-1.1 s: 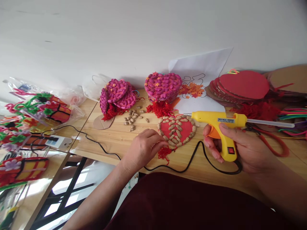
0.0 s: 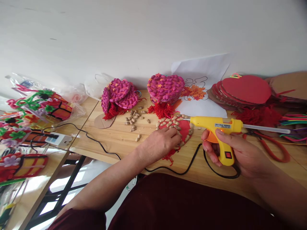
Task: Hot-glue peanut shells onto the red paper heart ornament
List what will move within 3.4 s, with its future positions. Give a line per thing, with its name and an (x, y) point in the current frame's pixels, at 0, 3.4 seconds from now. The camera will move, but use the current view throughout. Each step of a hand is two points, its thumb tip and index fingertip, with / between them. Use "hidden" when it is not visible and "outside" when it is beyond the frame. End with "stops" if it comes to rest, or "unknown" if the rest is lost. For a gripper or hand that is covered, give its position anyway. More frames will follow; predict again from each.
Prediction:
left hand: (177, 142)/(177, 143) (150, 123)/(149, 119)

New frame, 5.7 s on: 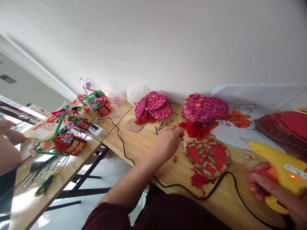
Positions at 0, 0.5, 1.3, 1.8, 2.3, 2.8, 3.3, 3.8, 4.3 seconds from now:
yellow hot glue gun: hidden hidden (304, 178) outside outside (306, 177) (283, 176) (285, 176) (290, 173)
peanut shell: hidden hidden (233, 159) (260, 176) (258, 177) (256, 180) (257, 182) (259, 184) (260, 186)
left hand: (185, 137)/(185, 138) (166, 129)/(169, 127) (234, 161)/(231, 157) (259, 175)/(258, 172) (260, 177)/(258, 171) (268, 194)/(258, 178) (253, 190)/(255, 192) (259, 189)/(255, 185) (258, 187)/(258, 187)

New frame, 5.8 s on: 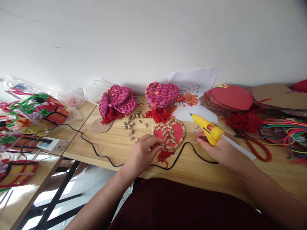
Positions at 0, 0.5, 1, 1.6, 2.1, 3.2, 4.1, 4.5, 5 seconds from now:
yellow hot glue gun: (209, 129) (208, 132) (209, 133) (207, 134) (206, 134) (211, 135) (214, 147) stops
peanut shell: (164, 144) (172, 144) (168, 142) (169, 140) hidden (172, 137) (169, 136) stops
left hand: (163, 146)/(165, 143) (171, 145)/(174, 143) (164, 140)/(167, 141) (168, 137)/(169, 138) (172, 142)/(173, 144) (171, 138)/(169, 136) stops
right hand: (200, 137)/(199, 134) (198, 139)/(198, 137) (195, 142)/(195, 141) (194, 143)/(195, 142) (194, 142)/(195, 142) (203, 139)/(196, 141) (209, 151)/(198, 162) (209, 150)/(202, 164) (207, 149)/(201, 162)

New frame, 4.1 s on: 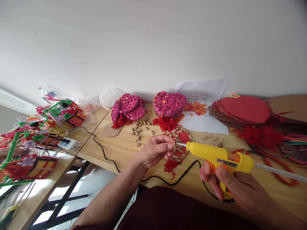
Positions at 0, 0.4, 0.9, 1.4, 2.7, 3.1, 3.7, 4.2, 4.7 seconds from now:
yellow hot glue gun: (222, 162) (222, 161) (221, 160) (220, 159) (220, 162) (220, 162) (220, 161) (218, 162) (216, 156)
right hand: (216, 166)/(205, 176) (216, 165)/(209, 180) (214, 164)/(208, 177) (213, 162)/(207, 177) (211, 167)/(207, 181) (211, 168)/(207, 182) (210, 168)/(208, 182) (208, 170)/(209, 182) unknown

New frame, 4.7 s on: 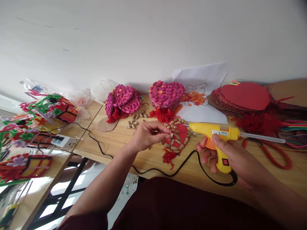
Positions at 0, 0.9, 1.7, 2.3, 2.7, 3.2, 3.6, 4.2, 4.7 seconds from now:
yellow hot glue gun: (215, 146) (211, 136) (211, 136) (211, 136) (211, 136) (210, 137) (210, 137) (208, 137) (217, 136)
left hand: (170, 138)/(169, 135) (181, 144)/(181, 146) (175, 144)/(178, 150) (175, 143)/(179, 150) (172, 142)/(181, 147) (172, 152)/(179, 144) (174, 157)/(179, 147) (175, 155)/(179, 147) (163, 148)/(171, 142)

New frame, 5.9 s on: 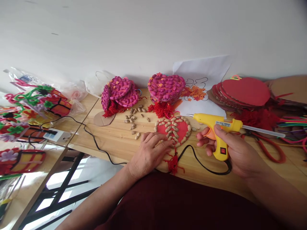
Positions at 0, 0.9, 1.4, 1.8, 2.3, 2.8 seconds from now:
yellow hot glue gun: (218, 128) (215, 127) (216, 126) (222, 124) (225, 128) (227, 127)
red paper heart ornament with peanut shells and tassel: (173, 130) (173, 130) (173, 130) (174, 131) (176, 137) (180, 139)
left hand: (168, 151)/(173, 143) (170, 148)/(177, 143) (170, 147)/(177, 143) (171, 152)/(178, 146) (170, 157)/(176, 149) (172, 158)/(179, 150)
right hand: (213, 125)/(204, 133) (208, 127)/(200, 134) (209, 126)/(200, 130) (216, 123)/(206, 124) (224, 125)/(211, 136) (229, 125)/(216, 136)

